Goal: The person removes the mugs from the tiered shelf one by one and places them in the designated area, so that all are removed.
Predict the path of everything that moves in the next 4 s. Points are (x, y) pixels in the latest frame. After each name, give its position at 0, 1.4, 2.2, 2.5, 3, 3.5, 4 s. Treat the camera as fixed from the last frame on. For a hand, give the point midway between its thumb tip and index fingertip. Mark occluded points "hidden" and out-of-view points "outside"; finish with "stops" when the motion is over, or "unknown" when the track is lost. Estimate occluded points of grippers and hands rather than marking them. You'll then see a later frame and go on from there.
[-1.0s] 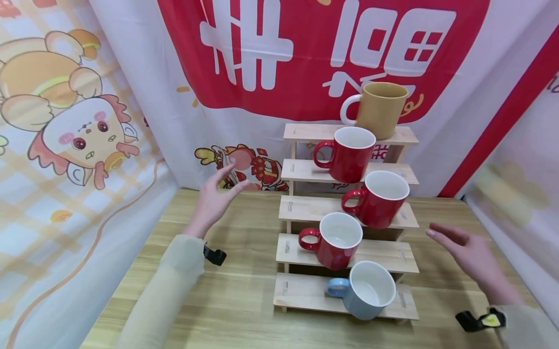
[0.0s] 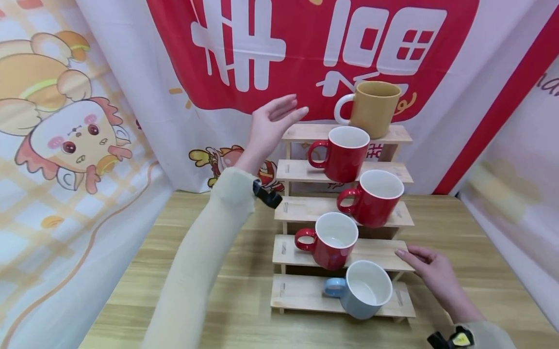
tan mug with white handle: (374, 109) (370, 108) (354, 106) (354, 106) (329, 105) (271, 111) (235, 130)
left hand: (295, 104) (335, 103) (327, 97) (328, 97) (304, 96) (247, 103) (212, 129)

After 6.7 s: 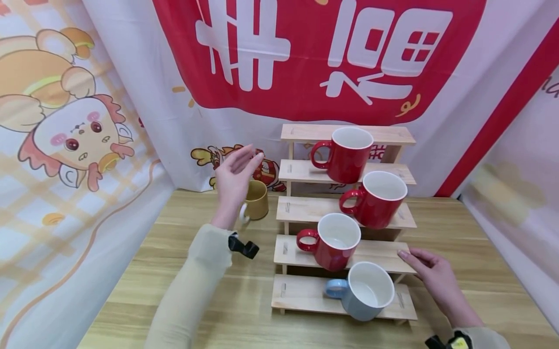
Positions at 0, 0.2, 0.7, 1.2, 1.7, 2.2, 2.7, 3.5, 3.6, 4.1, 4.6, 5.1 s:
red mug: (348, 155) (348, 155) (348, 155) (349, 154) (349, 155) (333, 153) (279, 150) (216, 180) (212, 185) (215, 195) (220, 198) (222, 199)
left hand: (253, 150) (277, 141) (314, 145) (322, 144) (320, 144) (304, 145) (249, 147) (193, 182) (190, 189) (198, 198) (206, 200) (209, 203)

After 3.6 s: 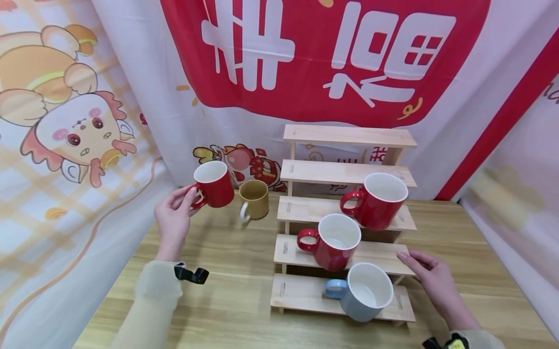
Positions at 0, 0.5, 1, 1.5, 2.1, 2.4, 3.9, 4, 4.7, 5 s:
red mug: (214, 184) (216, 194) (221, 197) stops
red mug: (382, 202) (382, 202) (382, 202) (382, 202) (382, 202) (382, 202) (382, 201) (382, 201) (381, 188) (362, 178)
left hand: (191, 187) (199, 197) (207, 199) (210, 202) (236, 169) (278, 171) (353, 195) (353, 195) (346, 186) (327, 179)

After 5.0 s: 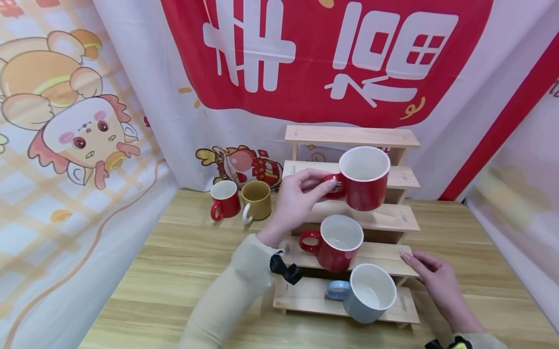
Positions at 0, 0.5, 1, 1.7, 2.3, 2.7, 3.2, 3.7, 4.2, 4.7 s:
red mug: (364, 178) (304, 163) (257, 160) (211, 169) (186, 179) (186, 189) (190, 194) (194, 198) stops
left hand: (329, 179) (273, 169) (228, 169) (187, 178) (170, 188) (172, 197) (177, 202) (179, 204) (178, 181) (219, 173)

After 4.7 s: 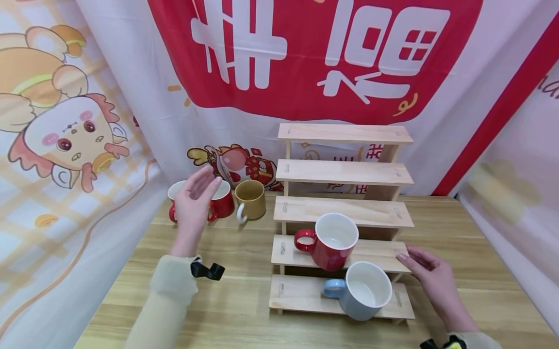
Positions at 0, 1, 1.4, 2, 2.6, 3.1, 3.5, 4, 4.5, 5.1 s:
red mug: (334, 242) (334, 242) (334, 242) (334, 242) (334, 242) (334, 243) (330, 242) (307, 234) (267, 223) (221, 201)
left hand: (211, 173) (282, 218) (288, 226) (306, 235) (306, 234) (306, 235) (300, 236) (274, 230) (235, 222) (190, 207)

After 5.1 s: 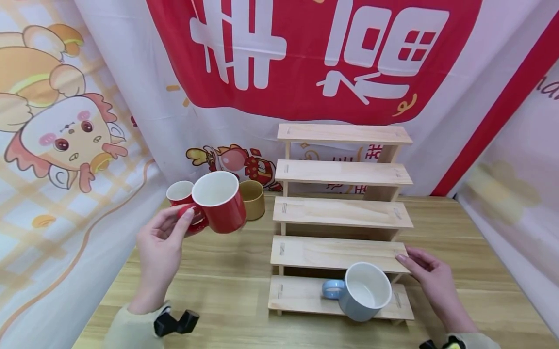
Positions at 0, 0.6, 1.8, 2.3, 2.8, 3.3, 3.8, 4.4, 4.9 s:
red mug: (219, 202) (188, 207) (168, 241) stops
left hand: (188, 208) (165, 215) (150, 250) (146, 247) (195, 213) (292, 241) (333, 280) (337, 286) (336, 285)

